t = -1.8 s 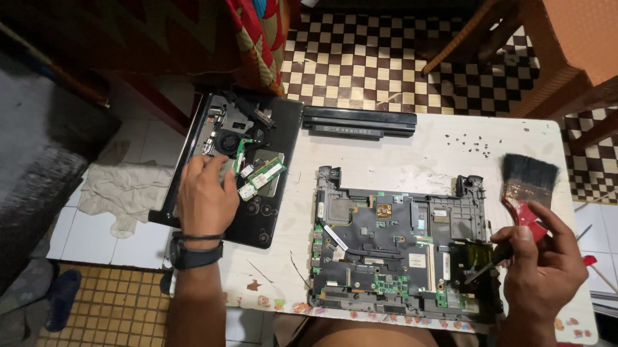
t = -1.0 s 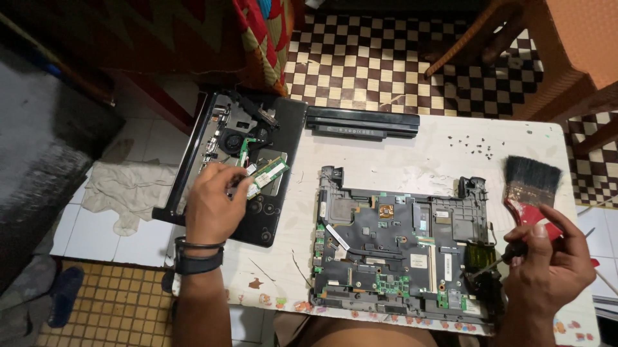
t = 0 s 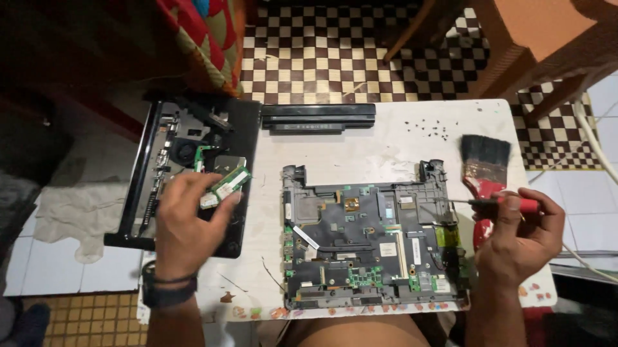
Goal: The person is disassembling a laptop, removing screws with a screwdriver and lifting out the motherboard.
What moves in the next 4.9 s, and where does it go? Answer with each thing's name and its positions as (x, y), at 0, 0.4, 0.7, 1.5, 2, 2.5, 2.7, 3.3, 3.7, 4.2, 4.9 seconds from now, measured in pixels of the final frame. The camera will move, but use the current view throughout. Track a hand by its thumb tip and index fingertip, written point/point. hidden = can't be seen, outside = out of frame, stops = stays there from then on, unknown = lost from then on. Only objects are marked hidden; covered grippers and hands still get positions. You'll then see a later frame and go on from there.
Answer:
red and black handled screwdriver: (488, 202) (486, 205) (482, 204) (483, 203) (489, 203) (517, 184) (509, 145) (466, 122) (468, 121) (467, 123) (452, 173)
left hand: (237, 200)/(220, 180) (350, 264)/(348, 243) (350, 263)/(346, 243) (351, 264)/(345, 242) (347, 242)/(341, 216) (333, 213)/(326, 200) (336, 227)/(329, 210) (327, 236)/(330, 226) (333, 239)/(335, 229) (334, 237)/(336, 230) (352, 211)/(345, 193)
right hand: (511, 194)/(524, 193) (511, 197)/(522, 194) (507, 196)/(518, 194) (507, 195)/(517, 194) (507, 196)/(516, 197) (544, 178)/(561, 180) (524, 134)/(540, 134) (473, 116)/(483, 111) (475, 115)/(484, 112) (473, 117)/(484, 114) (464, 171)/(478, 158)

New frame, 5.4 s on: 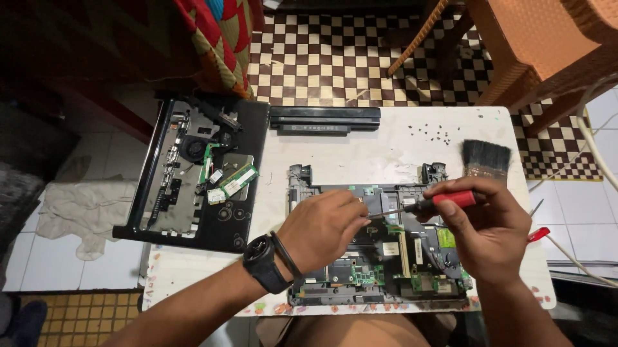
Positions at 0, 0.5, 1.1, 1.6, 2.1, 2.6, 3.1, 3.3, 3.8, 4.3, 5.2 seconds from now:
red and black handled screwdriver: (425, 204) (425, 210) (454, 276) (444, 282) (422, 288) (421, 281) (446, 235) (435, 207) (409, 217) (401, 217) (394, 225)
left hand: (365, 221)/(362, 216) (369, 223)/(366, 219) (377, 229)/(393, 228) (379, 232)/(396, 234) (371, 229)/(391, 233) (369, 233)/(387, 233) (353, 222)/(350, 213) (336, 197)/(331, 188) (363, 260)/(352, 241) stops
right hand: (442, 206)/(448, 188) (441, 210)/(451, 195) (478, 302)/(506, 292) (466, 328)/(488, 304) (452, 329)/(436, 296) (420, 315)/(450, 297) (462, 246)/(476, 232) (426, 208)/(437, 207) (392, 223)/(406, 215) (383, 221)/(397, 214) (377, 235)/(388, 221)

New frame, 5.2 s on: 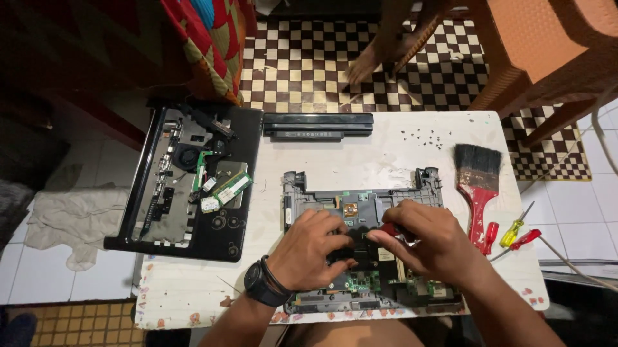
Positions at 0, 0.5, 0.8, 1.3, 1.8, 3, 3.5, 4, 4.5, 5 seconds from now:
left hand: (354, 265)/(347, 245) (354, 265)/(347, 245) (355, 265)/(348, 245) (352, 262)/(346, 247) (349, 260)/(341, 249) (361, 240)/(363, 240) (368, 231)/(384, 224) (386, 242)/(385, 221) (375, 239)/(384, 222) (375, 238)/(390, 208)
right hand: (372, 241)/(383, 226) (372, 237)/(384, 222) (373, 238)/(384, 223) (378, 232)/(384, 219) (379, 233)/(386, 218) (384, 236)/(381, 219) (379, 244)/(402, 233) (371, 242)/(423, 239) (387, 252)/(381, 201) (388, 230)/(384, 217)

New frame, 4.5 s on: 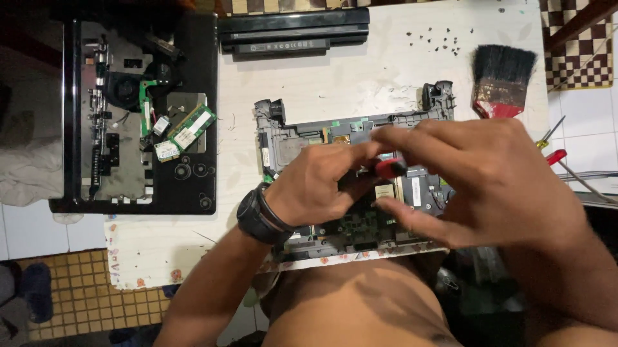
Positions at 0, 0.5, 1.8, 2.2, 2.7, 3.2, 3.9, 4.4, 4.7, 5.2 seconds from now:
red and black handled screwdriver: (386, 169) (382, 165) (382, 173) (375, 171) (375, 173) (486, 137) (466, 143) (469, 138) (466, 139) (457, 144)
left hand: (371, 180)/(383, 159) (371, 179)/(390, 141) (352, 206)/(335, 184) stops
right hand: (386, 200)/(379, 135) (388, 172)/(383, 156) (379, 178)/(382, 166) (374, 178)/(381, 165) (367, 176)/(381, 165) (523, 138)/(531, 121) (498, 144)/(503, 128) (498, 140)/(503, 125) (494, 139)/(501, 126) (484, 147)/(490, 130)

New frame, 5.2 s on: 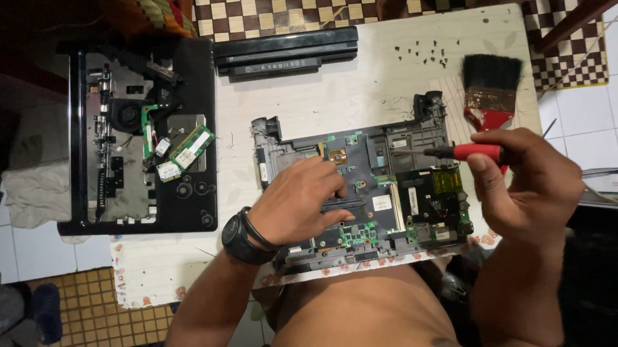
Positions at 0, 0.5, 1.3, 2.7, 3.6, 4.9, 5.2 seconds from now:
red and black handled screwdriver: (448, 152) (402, 181) (393, 184) (483, 62) (442, 70) (416, 179) (451, 197)
left hand: (351, 220)/(337, 196) (352, 221)/(338, 197) (350, 217)/(339, 196) (353, 221)/(340, 196) (353, 185)/(339, 170) (341, 167)/(344, 165) (346, 173)/(349, 152)
right hand: (474, 154)/(479, 138) (415, 189)/(415, 174) (398, 193)/(399, 169) (508, 66)/(514, 53) (459, 72)/(462, 61) (444, 197)/(452, 173) (487, 213)/(492, 185)

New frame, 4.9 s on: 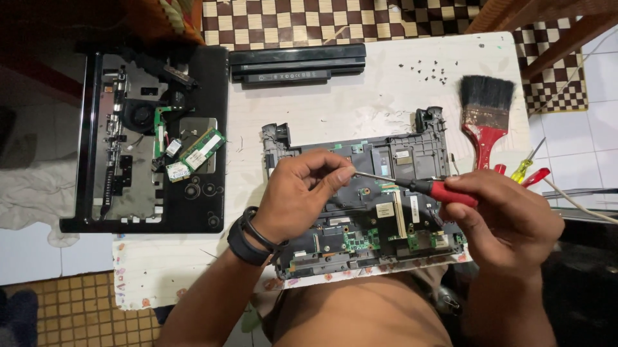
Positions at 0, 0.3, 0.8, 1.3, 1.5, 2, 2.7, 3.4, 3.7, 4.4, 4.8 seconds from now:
red and black handled screwdriver: (421, 186) (455, 203) (431, 228) (415, 226) (413, 224) (405, 230) (398, 228) (394, 227) stops
left hand: (350, 173)/(352, 172) (355, 179)/(359, 159) (364, 232)/(365, 203) (363, 232)/(363, 204) (364, 232)/(364, 204) (383, 236)/(379, 207) (391, 235)/(386, 221) (394, 241)/(394, 219) (378, 233)/(397, 205) (388, 230)/(396, 205) (389, 236)/(394, 203)
right hand: (448, 204)/(455, 182) (488, 218)/(493, 193) (449, 237)/(443, 226) (426, 239)/(422, 224) (424, 238)/(422, 220) (376, 232)/(451, 247) (377, 244)/(430, 236) (380, 238)/(424, 233) (396, 243)/(391, 223) (375, 249)/(411, 224) (384, 234)/(412, 224)

